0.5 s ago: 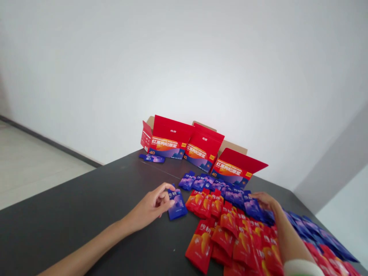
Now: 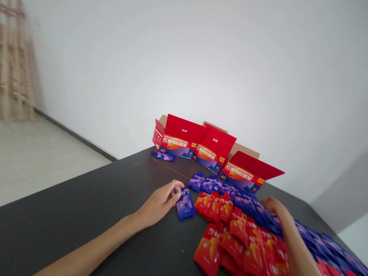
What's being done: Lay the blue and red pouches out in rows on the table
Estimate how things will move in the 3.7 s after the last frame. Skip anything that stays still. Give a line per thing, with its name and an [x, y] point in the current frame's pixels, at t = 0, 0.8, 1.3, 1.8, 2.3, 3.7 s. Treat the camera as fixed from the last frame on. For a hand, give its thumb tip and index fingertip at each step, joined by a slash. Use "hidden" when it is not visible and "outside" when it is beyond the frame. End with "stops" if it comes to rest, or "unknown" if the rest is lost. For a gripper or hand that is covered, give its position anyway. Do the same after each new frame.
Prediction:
blue pouch: [163, 156] [157, 156] [158, 165] [175, 216] [189, 227] hidden
left hand: [181, 194]/[184, 190] [155, 175]/[160, 168] [158, 170]/[166, 175] [187, 211]/[192, 215] [194, 235]/[194, 237] [176, 198]/[180, 190]
right hand: [260, 200]/[265, 205] [164, 162]/[167, 159] [173, 171]/[171, 172] [189, 202]/[192, 199] [201, 206]/[200, 221] [216, 200]/[219, 203]

